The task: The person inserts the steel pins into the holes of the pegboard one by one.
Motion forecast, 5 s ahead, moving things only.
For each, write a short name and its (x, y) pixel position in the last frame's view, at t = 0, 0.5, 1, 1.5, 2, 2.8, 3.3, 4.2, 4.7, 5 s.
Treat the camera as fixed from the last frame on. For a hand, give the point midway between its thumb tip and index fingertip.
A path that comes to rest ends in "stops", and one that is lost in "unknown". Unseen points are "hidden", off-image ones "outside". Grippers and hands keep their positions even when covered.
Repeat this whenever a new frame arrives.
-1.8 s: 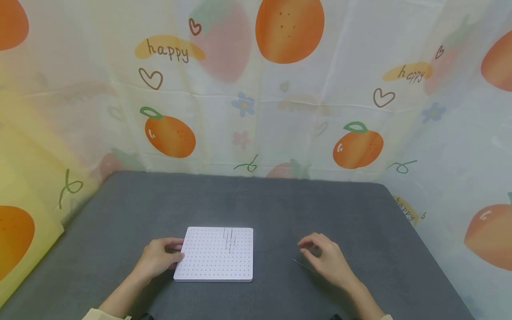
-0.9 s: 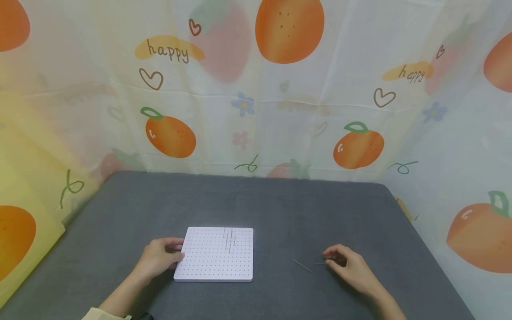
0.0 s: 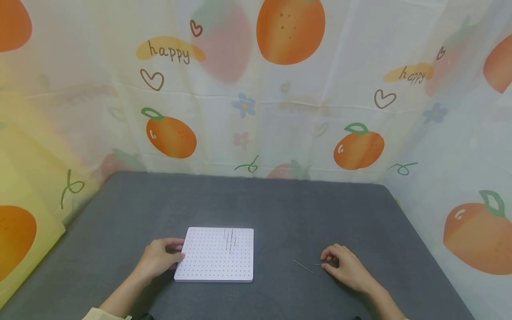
thin steel pin: (318, 265) (318, 264) (319, 265) (318, 257) (308, 250) (287, 238) (267, 237) (244, 236) (240, 234) (239, 235)
right hand: (316, 263) (317, 263) (318, 263) (316, 256) (305, 249) (283, 236) (265, 233) (243, 232) (238, 230) (237, 231)

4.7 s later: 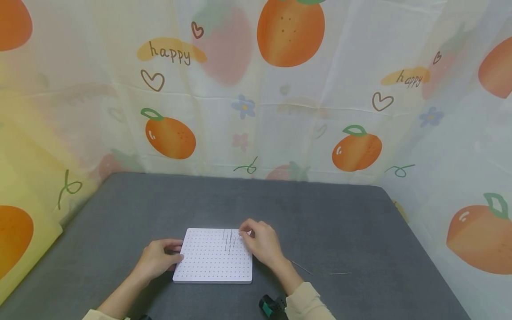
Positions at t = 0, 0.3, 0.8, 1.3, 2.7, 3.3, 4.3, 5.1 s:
right hand: (237, 231) (237, 231) (236, 233) (238, 234) (287, 243) (320, 252) (334, 270) (336, 273)

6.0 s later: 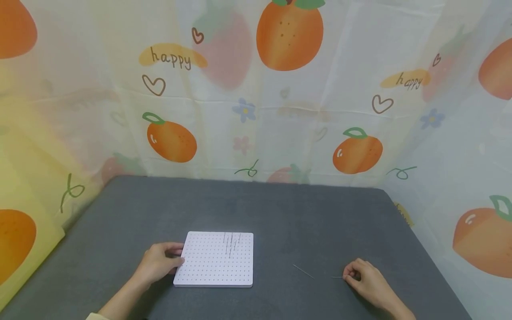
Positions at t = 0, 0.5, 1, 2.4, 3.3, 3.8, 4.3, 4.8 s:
thin steel pin: (338, 276) (339, 274) (335, 261) (303, 248) (274, 240) (257, 241) (248, 241) (243, 241)
right hand: (338, 276) (339, 273) (334, 262) (298, 245) (270, 239) (255, 239) (246, 239) (241, 239)

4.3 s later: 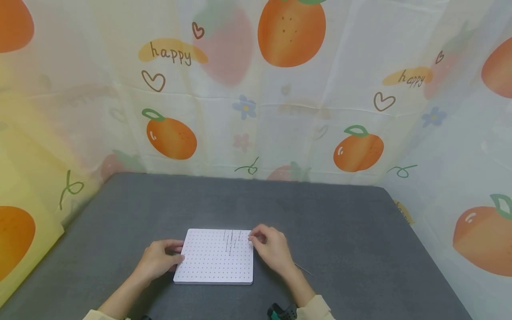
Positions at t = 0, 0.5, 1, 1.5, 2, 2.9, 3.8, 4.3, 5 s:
right hand: (246, 237) (241, 237) (240, 238) (240, 238) (246, 241) (275, 244) (297, 259) (299, 266) (296, 267)

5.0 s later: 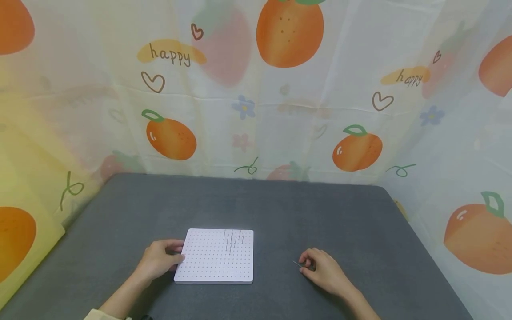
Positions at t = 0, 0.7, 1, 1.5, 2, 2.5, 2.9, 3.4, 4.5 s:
thin steel pin: (298, 264) (299, 266) (299, 266) (299, 265) (294, 258) (283, 247) (273, 243) (256, 242) (238, 247)
right hand: (296, 266) (296, 267) (296, 267) (296, 266) (291, 259) (280, 245) (270, 240) (253, 238) (237, 244)

